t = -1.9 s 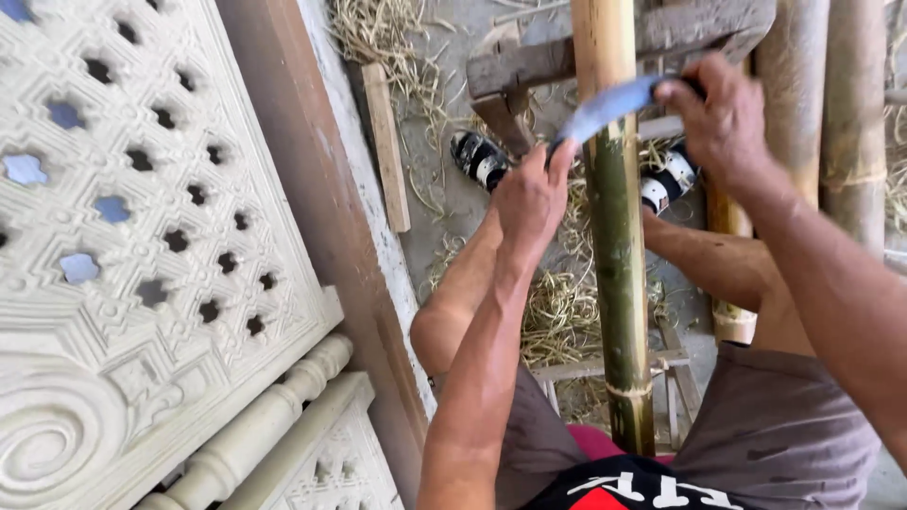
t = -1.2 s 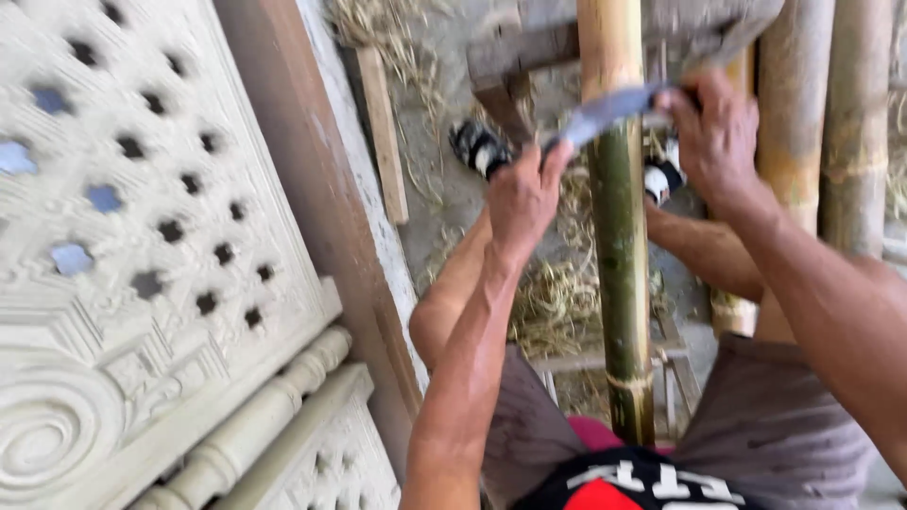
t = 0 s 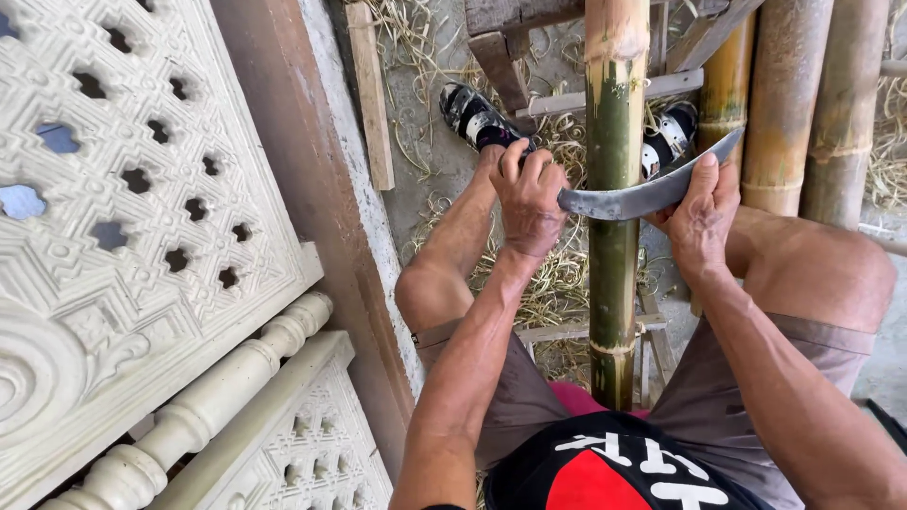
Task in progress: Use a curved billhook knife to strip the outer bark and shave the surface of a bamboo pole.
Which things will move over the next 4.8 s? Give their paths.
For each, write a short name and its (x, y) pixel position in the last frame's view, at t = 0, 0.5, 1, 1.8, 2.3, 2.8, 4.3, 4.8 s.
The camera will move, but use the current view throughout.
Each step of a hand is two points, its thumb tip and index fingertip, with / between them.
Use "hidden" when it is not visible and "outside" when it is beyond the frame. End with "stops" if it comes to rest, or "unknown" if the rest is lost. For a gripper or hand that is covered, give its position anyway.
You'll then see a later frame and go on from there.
curved billhook knife: (624, 204) (631, 118) (627, 116) (631, 201) (632, 110) (633, 199) (628, 157) (629, 193)
left hand: (567, 176)/(557, 180) (567, 86)/(557, 96) (564, 95)/(559, 96) (570, 168)/(564, 175) (572, 76)/(561, 81) (577, 160)/(569, 165) (571, 116)/(561, 124) (569, 161)/(562, 169)
right hand: (709, 153)/(690, 167) (733, 64)/(709, 91) (724, 61)/(703, 82) (716, 148)/(696, 163) (732, 58)/(705, 78) (721, 144)/(697, 160) (725, 96)/(708, 118) (705, 133)/(708, 139)

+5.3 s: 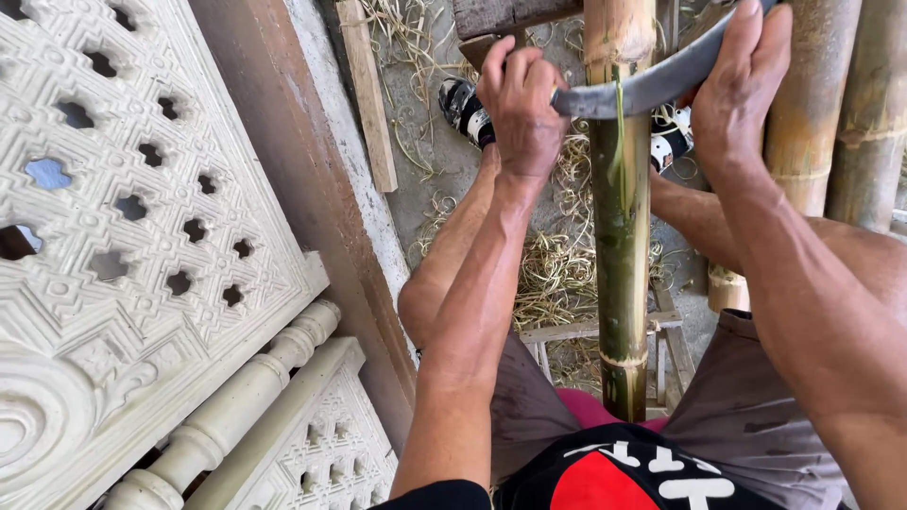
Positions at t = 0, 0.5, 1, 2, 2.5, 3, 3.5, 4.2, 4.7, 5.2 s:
curved billhook knife: (631, 95) (632, 219) (640, 184) (635, 155) (635, 148) (641, 105) (646, 118) (642, 137) (640, 145) (634, 228)
left hand: (567, 80)/(555, 88) (570, 185)/(561, 190) (576, 152)/(571, 153) (570, 116)/(561, 120) (569, 108)/(561, 110) (573, 82)/(563, 85) (576, 80)/(569, 86) (577, 94)/(567, 101) (574, 110)/(563, 124) (567, 191)/(559, 200)
right hand: (750, 34)/(729, 60) (721, 161)/(698, 184) (742, 118)/(714, 137) (741, 95)/(715, 114) (746, 84)/(715, 98) (753, 49)/(722, 72) (757, 45)/(725, 75) (751, 70)/(724, 90) (755, 78)/(732, 107) (713, 161)/(717, 174)

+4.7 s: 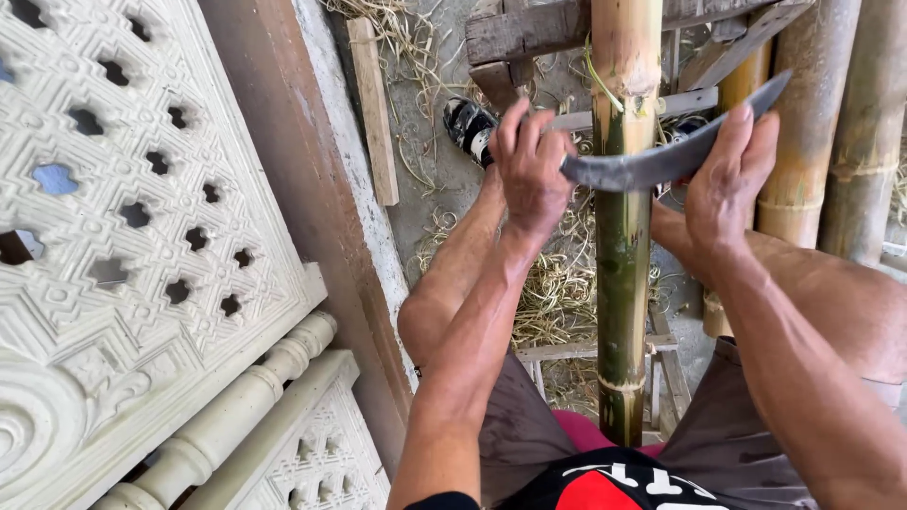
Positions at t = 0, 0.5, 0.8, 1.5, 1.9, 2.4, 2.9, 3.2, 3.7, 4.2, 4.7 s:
curved billhook knife: (638, 170) (630, 249) (633, 166) (633, 185) (633, 207) (583, 32) (628, 16) (636, 67) (646, 80) (638, 70) (641, 98)
left hand: (575, 133)/(564, 146) (566, 211)/(558, 219) (559, 133)/(559, 142) (565, 166)/(559, 176) (568, 167)/(561, 179) (573, 78)/(543, 83) (591, 35)/(570, 53) (587, 97)/(565, 118) (592, 107)/(575, 128) (587, 113)/(572, 134) (591, 125)/(571, 144)
right hand: (748, 112)/(726, 138) (708, 188)/(710, 201) (747, 89)/(725, 111) (736, 130)/(717, 152) (730, 149)/(713, 170) outside/(781, 8) (687, 29)/(713, 12) (675, 72)/(709, 68) (675, 87)/(701, 73) (678, 94)/(708, 86) (682, 104)/(704, 105)

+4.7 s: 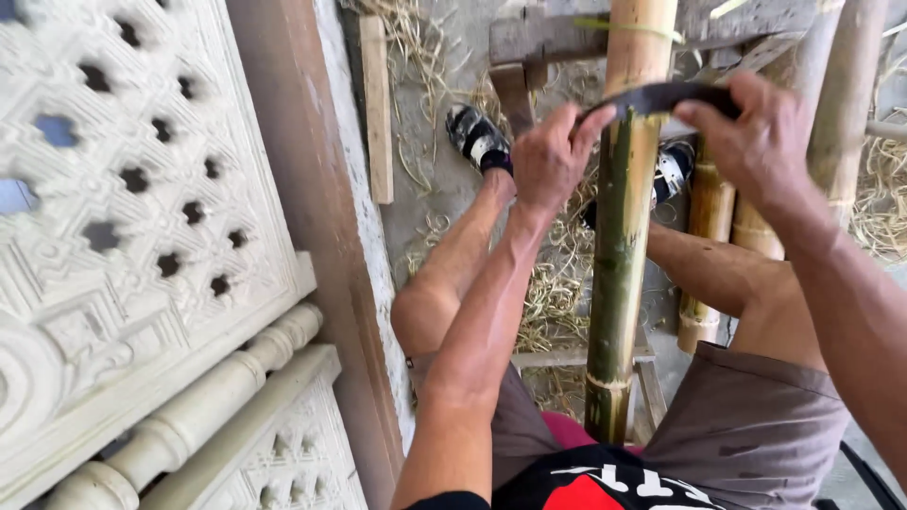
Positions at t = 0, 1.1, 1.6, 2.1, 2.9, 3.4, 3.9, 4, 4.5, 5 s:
curved billhook knife: (649, 98) (645, 76) (641, 114) (621, 174) (621, 289) (636, 233) (653, 163) (657, 137) (630, 348) (684, 147)
left hand: (602, 118)/(579, 138) (604, 109)/(578, 128) (598, 146)/(577, 155) (585, 192)/(563, 200) (594, 293)/(571, 288) (606, 248)/(580, 250) (608, 198)/(584, 203) (614, 174)/(589, 181) (608, 360)/(586, 354) (649, 178)/(622, 179)
right hand: (686, 106)/(706, 109) (686, 86)/(703, 84) (685, 120)/(706, 122) (671, 187)/(686, 198) (663, 302)/(676, 307) (679, 240)/(698, 253) (689, 174)/(703, 181) (694, 155)/(710, 158) (685, 347)/(687, 344) (708, 161)/(722, 160)

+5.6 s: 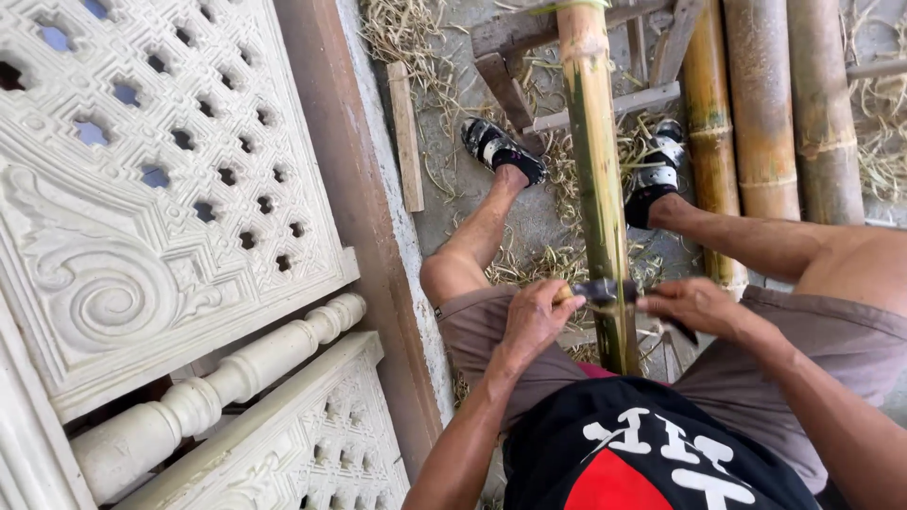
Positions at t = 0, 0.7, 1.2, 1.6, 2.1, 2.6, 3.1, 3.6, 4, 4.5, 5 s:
curved billhook knife: (612, 290) (609, 244) (601, 143) (602, 290) (594, 99) (611, 293) (547, 184) (515, 86) (507, 82) (513, 90) (511, 131)
left hand: (584, 295)/(566, 289) (578, 257)/(561, 256) (572, 167)/(555, 164) (569, 295)/(550, 300) (567, 128)/(546, 139) (584, 306)/(563, 313) (543, 221)/(546, 240) (516, 115)/(523, 133) (508, 102)/(510, 117) (517, 109)/(520, 135) (518, 151)/(527, 177)
right hand: (643, 298)/(656, 303) (639, 245)/(656, 249) (638, 158)/(656, 160) (635, 295)/(654, 305) (625, 106)/(638, 99) (644, 295)/(660, 301) (571, 142)/(575, 134) (488, 57)/(508, 39) (488, 43)/(522, 52) (498, 47)/(528, 63) (496, 86)/(521, 97)

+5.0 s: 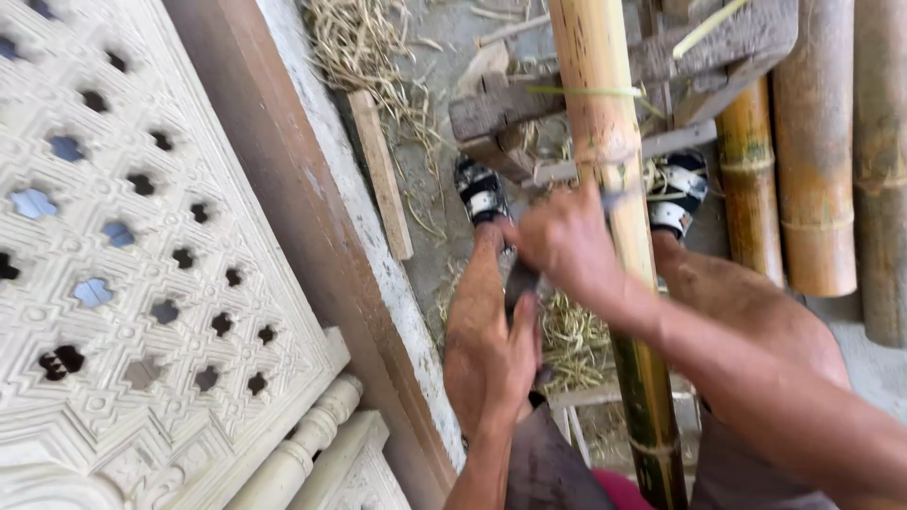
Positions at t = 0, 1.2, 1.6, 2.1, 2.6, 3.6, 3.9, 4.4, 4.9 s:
curved billhook knife: (523, 275) (528, 246) (527, 255) (541, 231) (539, 251) (537, 232) (538, 262) (526, 306) (541, 275)
left hand: (532, 295)/(543, 314) (540, 271)/(552, 289) (534, 274)/(550, 293) (552, 257)/(560, 279) (548, 278)/(560, 299) (548, 255)/(556, 276) (553, 286)/(566, 306) (532, 324)/(550, 341) (554, 304)/(567, 323)
right hand: (501, 227)/(534, 239) (495, 203)/(537, 217) (497, 210)/(543, 225) (505, 177)/(553, 195) (500, 196)/(548, 217) (503, 178)/(546, 195) (500, 212)/(543, 226) (488, 261)/(529, 268) (503, 237)/(546, 250)

